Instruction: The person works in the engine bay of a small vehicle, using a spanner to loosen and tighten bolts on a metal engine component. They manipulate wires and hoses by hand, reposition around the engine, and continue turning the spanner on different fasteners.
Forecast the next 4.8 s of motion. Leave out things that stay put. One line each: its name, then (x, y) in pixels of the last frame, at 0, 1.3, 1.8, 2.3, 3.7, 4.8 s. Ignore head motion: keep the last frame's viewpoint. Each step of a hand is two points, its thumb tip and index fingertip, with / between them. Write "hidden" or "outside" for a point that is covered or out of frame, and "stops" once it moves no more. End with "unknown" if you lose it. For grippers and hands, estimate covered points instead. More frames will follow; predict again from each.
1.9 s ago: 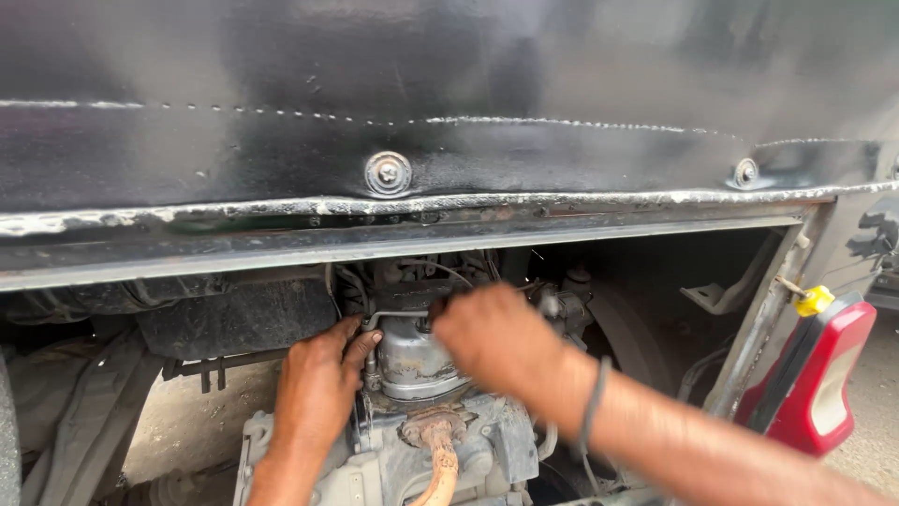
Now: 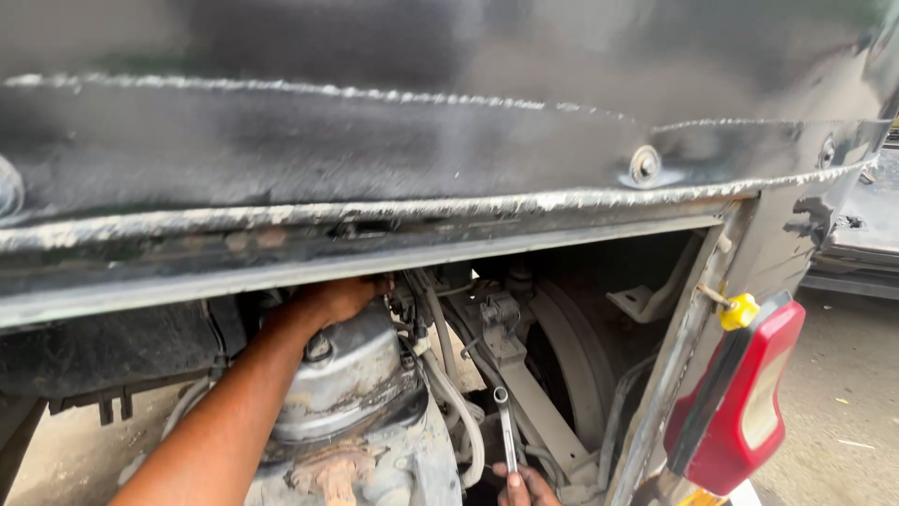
silver offset ring spanner: (508, 440) hidden hidden (497, 451) (396, 278) (384, 281)
left hand: (391, 281)/(382, 266) (381, 280)/(369, 264) (380, 289)/(369, 283) (389, 297)/(392, 287) (371, 311)/(367, 295) (368, 317)/(374, 309)

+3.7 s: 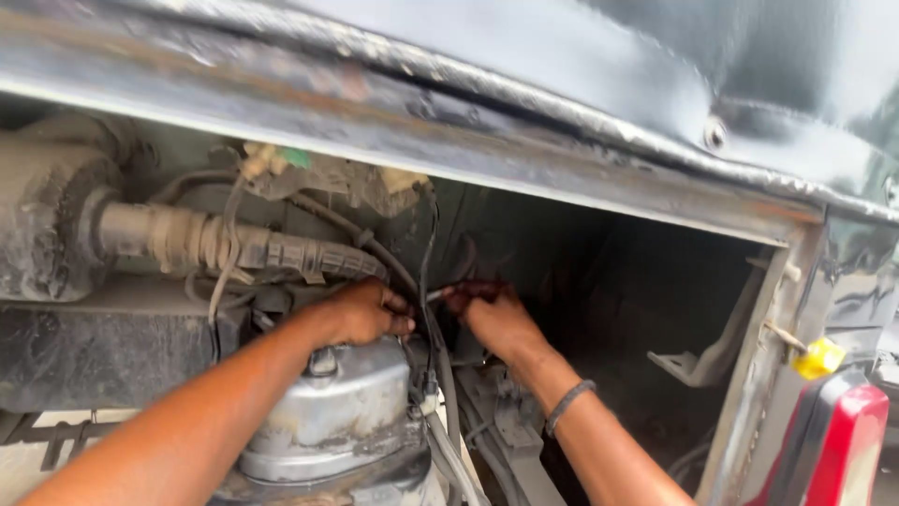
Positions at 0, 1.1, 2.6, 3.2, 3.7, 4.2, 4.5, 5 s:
silver offset ring spanner: (447, 292) (434, 294) (452, 293) (494, 315) (435, 297) (434, 293) (489, 317) (435, 297)
left hand: (412, 329)/(409, 315) (407, 335)/(414, 330) (416, 334)/(412, 334) (421, 328)/(419, 328) stops
right hand: (449, 288)/(445, 290) (400, 310)/(406, 311) (412, 304)/(428, 303) (420, 314)/(434, 319) (412, 317)/(415, 316) (417, 314)/(416, 312) (412, 309)/(427, 313) (419, 317)/(416, 313)

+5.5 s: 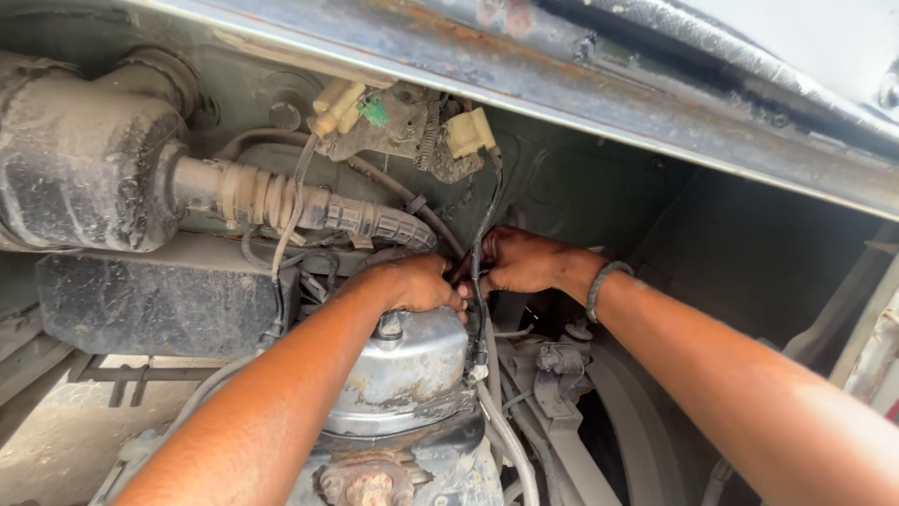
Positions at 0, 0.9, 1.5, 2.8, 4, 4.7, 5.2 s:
silver offset ring spanner: (485, 271) (484, 269) (530, 260) (487, 268) (486, 271) (492, 268) (496, 264)
right hand: (467, 288)/(461, 281) (471, 290)/(460, 280) (480, 260)/(484, 271) (473, 284)/(468, 278) (469, 280)/(468, 274) (477, 282)/(471, 272) (476, 279)/(478, 276)

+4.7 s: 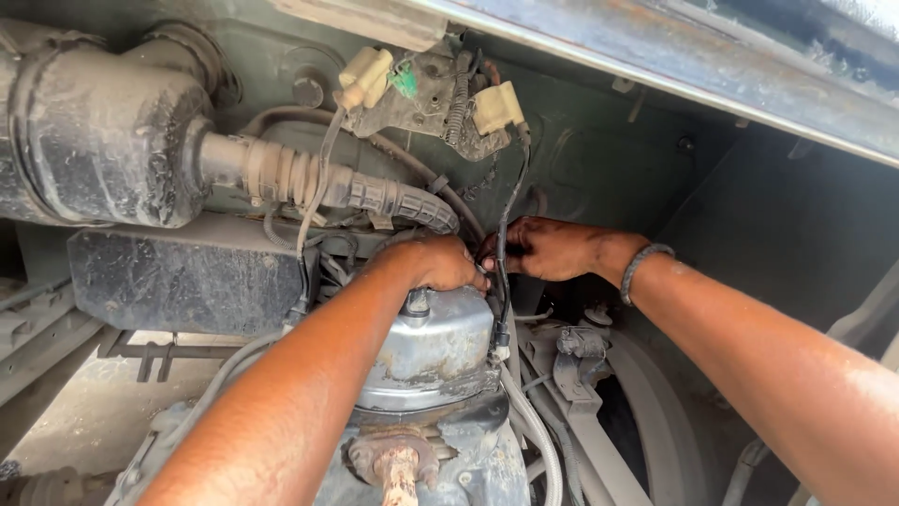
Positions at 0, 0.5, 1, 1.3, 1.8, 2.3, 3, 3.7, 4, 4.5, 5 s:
silver offset ring spanner: (506, 254) (509, 250) (506, 241) (504, 250) (502, 248) (504, 243) (505, 252) (510, 254) (502, 253) (513, 254) (563, 275)

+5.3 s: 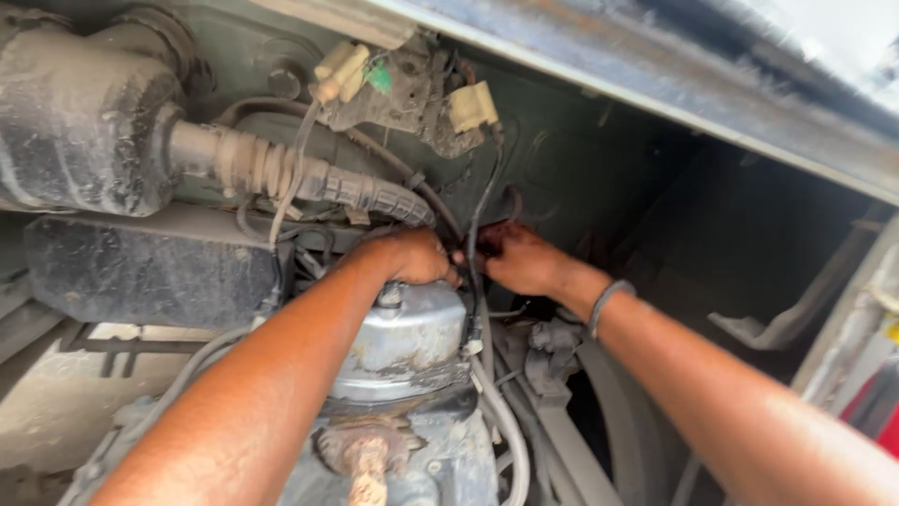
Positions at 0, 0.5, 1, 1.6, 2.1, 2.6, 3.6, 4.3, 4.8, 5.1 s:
silver offset ring spanner: (494, 253) (531, 261) (527, 255) (499, 247) (532, 257) (543, 274) (531, 261) (506, 245) (509, 251) (530, 255)
left hand: (458, 289)/(442, 274) (458, 282)/(440, 273) (462, 285)/(442, 268) (463, 283)/(447, 263) (469, 280)/(469, 263) (465, 280)/(465, 268) (458, 285)/(455, 255) (462, 287)/(461, 261) (461, 279)/(461, 273) (461, 281)/(458, 277)
right hand: (464, 254)/(465, 250) (461, 262)/(470, 251) (462, 250)/(473, 245) (458, 264)/(459, 263) (491, 255)/(494, 263) (486, 249)/(502, 256) (492, 247)/(512, 267) (478, 238)/(495, 257) (482, 241)/(498, 269) (488, 252)/(508, 267)

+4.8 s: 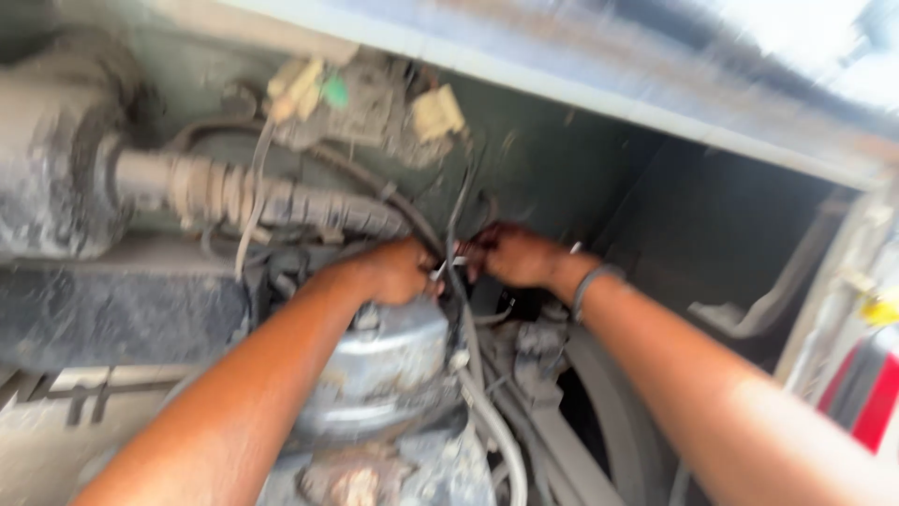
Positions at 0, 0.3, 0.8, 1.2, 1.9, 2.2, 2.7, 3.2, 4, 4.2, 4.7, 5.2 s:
silver offset ring spanner: (485, 259) (505, 262) (515, 272) (515, 279) (498, 274) (498, 250) (480, 260) (505, 268) (515, 274) (512, 267) (505, 276) (474, 256)
left hand: (439, 292)/(438, 285) (438, 294)/(436, 290) (442, 287)/(438, 282) (442, 286)/(439, 282) (437, 300)/(444, 265) (436, 294)/(439, 261) (439, 296)/(440, 263) (438, 299)/(438, 273) (445, 290)/(440, 284) (444, 285)/(439, 274) (431, 295)/(433, 280) (426, 305)/(426, 265)
right hand: (456, 252)/(475, 278) (462, 263)/(485, 275) (464, 266)/(487, 277) (457, 269)/(487, 281) (472, 252)/(490, 281) (472, 239)/(490, 268) (449, 247)/(473, 277) (451, 271)/(463, 274) (458, 272)/(481, 286) (457, 270)/(480, 279) (453, 273)/(471, 282) (436, 253)/(465, 278)

